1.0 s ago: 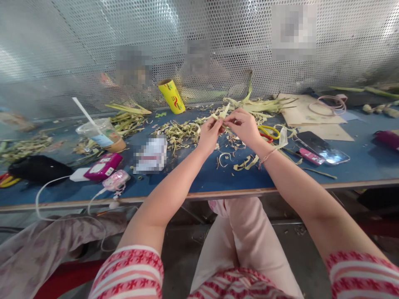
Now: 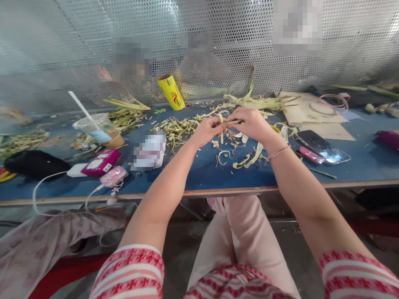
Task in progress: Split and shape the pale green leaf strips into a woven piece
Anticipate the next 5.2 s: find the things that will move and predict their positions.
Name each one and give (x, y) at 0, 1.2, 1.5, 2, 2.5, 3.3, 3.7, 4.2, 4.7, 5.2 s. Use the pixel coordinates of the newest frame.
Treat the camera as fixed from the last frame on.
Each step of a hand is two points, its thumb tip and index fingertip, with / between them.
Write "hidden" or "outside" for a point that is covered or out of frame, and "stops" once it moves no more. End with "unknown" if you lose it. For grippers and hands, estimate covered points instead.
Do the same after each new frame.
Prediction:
left hand: (231, 126)/(224, 131) (226, 123)/(224, 123) (226, 122)/(224, 125) (224, 120)/(225, 125) (227, 124)/(223, 129) (229, 122)/(224, 127) (227, 125)/(222, 128) (225, 124)/(225, 123) stops

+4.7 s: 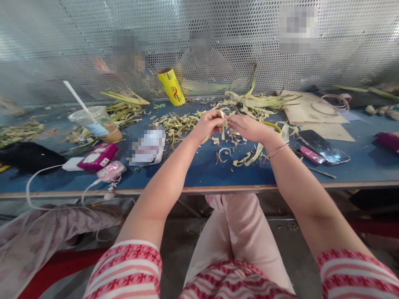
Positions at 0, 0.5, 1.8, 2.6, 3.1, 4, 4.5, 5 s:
pale green leaf strip piece: (224, 120) (224, 121) (227, 114) (227, 118) (227, 119) (213, 114) (226, 116) (224, 118)
left hand: (226, 121)/(225, 120) (227, 121)/(224, 121) (224, 117)/(228, 116) (230, 114)/(227, 119) (228, 123)/(226, 122) (213, 116)/(212, 117) (223, 120)/(221, 121) (220, 119)/(219, 121)
right hand: (230, 123)/(230, 129) (230, 122)/(232, 128) (230, 116)/(236, 119) (232, 118)/(229, 123) (230, 121)/(237, 126) (237, 118)/(238, 123) (234, 120)/(233, 123) (227, 120)/(228, 121)

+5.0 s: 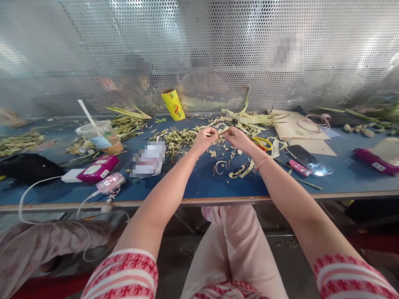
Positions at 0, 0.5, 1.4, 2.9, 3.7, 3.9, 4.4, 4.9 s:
pale green leaf strip piece: (220, 133) (200, 119) (221, 136) (220, 131) (219, 132) (219, 133) (219, 134) (217, 137)
left hand: (217, 134)/(216, 136) (200, 125)/(200, 126) (221, 140)/(221, 140) (219, 130)/(220, 130) (217, 133)/(219, 132) (218, 134)/(221, 133) (223, 133)/(221, 134) (221, 132)/(218, 133)
right hand: (223, 135)/(224, 136) (231, 132)/(231, 136) (225, 136)/(219, 139) (225, 135)/(221, 135) (222, 137)/(223, 135) (223, 137)/(222, 135) (226, 134)/(220, 134) (223, 134)/(216, 132)

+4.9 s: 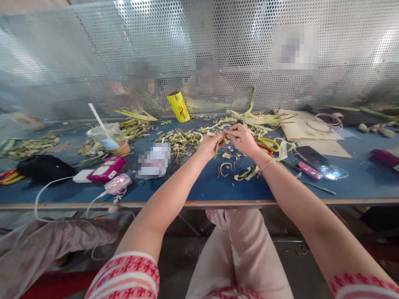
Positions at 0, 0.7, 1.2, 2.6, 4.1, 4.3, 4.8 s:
pale green leaf strip piece: (222, 138) (227, 136) (226, 134) (226, 133) stops
right hand: (228, 135)/(221, 133) (231, 138)/(230, 138) (229, 136)/(228, 138) (229, 134)/(228, 135) (227, 134)/(229, 137) (232, 130)/(231, 132) (233, 130)/(230, 132)

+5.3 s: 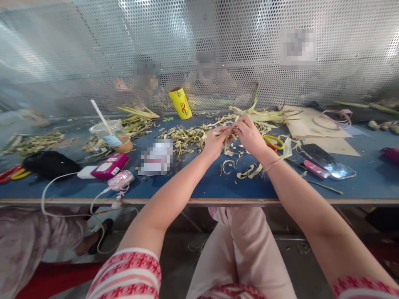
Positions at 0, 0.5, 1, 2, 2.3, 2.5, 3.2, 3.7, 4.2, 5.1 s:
left hand: (233, 128)/(232, 129) (226, 126)/(227, 126) (224, 125)/(224, 126) (233, 128)/(230, 131) (230, 125)/(227, 129) (232, 129)/(227, 130) (231, 126)/(229, 130) (234, 132)/(231, 134) (230, 129)/(227, 135) (227, 125)/(223, 132)
right hand: (235, 128)/(230, 130) (229, 132)/(232, 130) (230, 135)/(226, 134) (231, 128)/(235, 132) (233, 127)/(238, 130) (233, 126)/(238, 131) (232, 127)/(237, 133) (230, 129)/(236, 134) stops

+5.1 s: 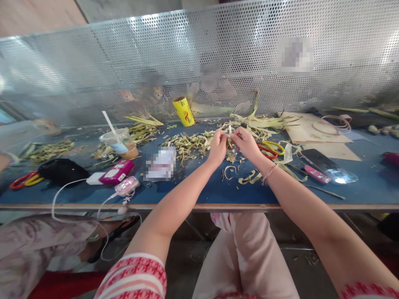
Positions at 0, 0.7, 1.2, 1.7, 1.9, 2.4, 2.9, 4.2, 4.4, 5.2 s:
left hand: (228, 131)/(225, 138) (226, 132)/(224, 139) (224, 132)/(223, 140) (219, 133)/(219, 139) (223, 131)/(221, 140) (229, 132)/(226, 139) (222, 133)/(221, 138) (231, 139)/(226, 135) (232, 142)/(228, 137) (226, 134)/(224, 135)
right hand: (229, 134)/(235, 139) (230, 136)/(234, 140) (230, 141)/(232, 143) (226, 143)/(228, 145) (228, 143)/(230, 145) (231, 138)/(233, 142) (228, 141)/(231, 143) (232, 136)/(232, 137) (231, 137)/(235, 141) (232, 139)/(233, 141)

